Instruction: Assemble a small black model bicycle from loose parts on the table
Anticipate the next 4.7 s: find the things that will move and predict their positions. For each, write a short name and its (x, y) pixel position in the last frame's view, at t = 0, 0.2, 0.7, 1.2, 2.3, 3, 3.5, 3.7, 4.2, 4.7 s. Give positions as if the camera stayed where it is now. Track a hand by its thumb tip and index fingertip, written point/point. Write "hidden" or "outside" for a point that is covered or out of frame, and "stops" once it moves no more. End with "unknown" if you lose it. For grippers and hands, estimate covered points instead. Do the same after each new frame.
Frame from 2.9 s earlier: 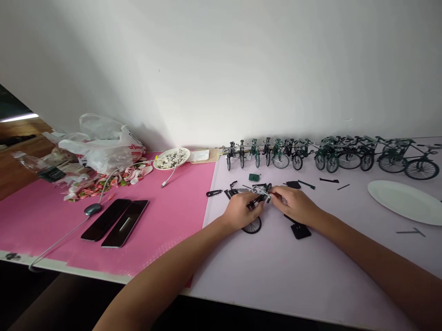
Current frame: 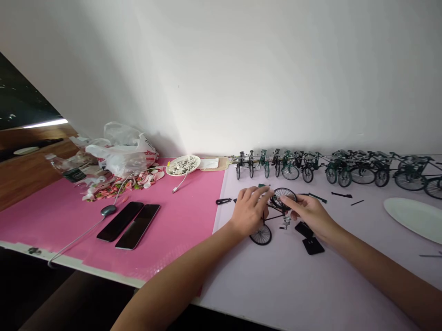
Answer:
black model bicycle frame with rear wheel: (276, 204) (276, 203) (273, 202) (272, 203) (250, 190) (252, 191) (254, 193) (258, 194) (262, 197) (266, 201)
left hand: (264, 205)/(274, 192) (261, 201)/(252, 179) (271, 203)/(270, 191) (276, 203)/(270, 199) (254, 185)/(247, 182) (255, 186)/(249, 184) (258, 188)/(253, 186) (263, 189)/(257, 187) (266, 193)/(260, 192) (269, 198)/(265, 195)
right hand: (280, 197)/(282, 205) (282, 194)/(281, 200) (282, 196)/(280, 200) (277, 205)/(280, 204) (305, 201)/(308, 201) (293, 202)/(296, 207) (291, 205)/(300, 211) (292, 204)/(300, 212) (304, 203)/(302, 207) (294, 195)/(288, 199)

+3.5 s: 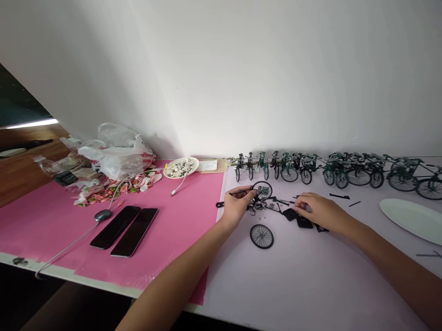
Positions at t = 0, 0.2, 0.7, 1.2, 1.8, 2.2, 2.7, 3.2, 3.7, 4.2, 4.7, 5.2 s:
black model bicycle frame with rear wheel: (256, 195) (259, 196) (263, 200) (267, 203) (273, 208) stops
left hand: (260, 190)/(254, 188) (265, 192)/(258, 190) (268, 196)/(261, 194) (271, 200)/(266, 197) (276, 209)/(273, 204) stops
right hand: (292, 207)/(300, 212) (293, 206)/(300, 213) (304, 204)/(302, 208) (295, 197)/(289, 201) (287, 205)/(282, 209) (286, 206)/(281, 213) (284, 208)/(285, 209) (283, 208)/(284, 209) (283, 210)/(281, 212) (281, 209)/(281, 212) (278, 211)/(278, 201) (278, 211)/(277, 202)

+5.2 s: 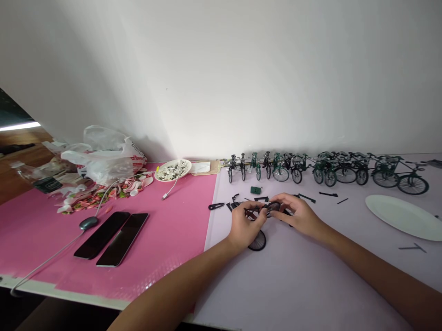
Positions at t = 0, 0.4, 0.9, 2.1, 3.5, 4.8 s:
black model bicycle frame with rear wheel: (268, 209) (271, 208) (277, 208) (260, 202) (226, 199) (236, 206)
left hand: (265, 210)/(265, 208) (267, 211)/(266, 204) (272, 218)/(270, 204) (265, 196)/(266, 201) (230, 200)/(231, 195) (241, 212)/(240, 212)
right hand: (270, 212)/(269, 203) (274, 205)/(274, 197) (280, 198)/(277, 194) (280, 204)/(274, 197) (258, 211)/(259, 220) (244, 206)/(243, 211)

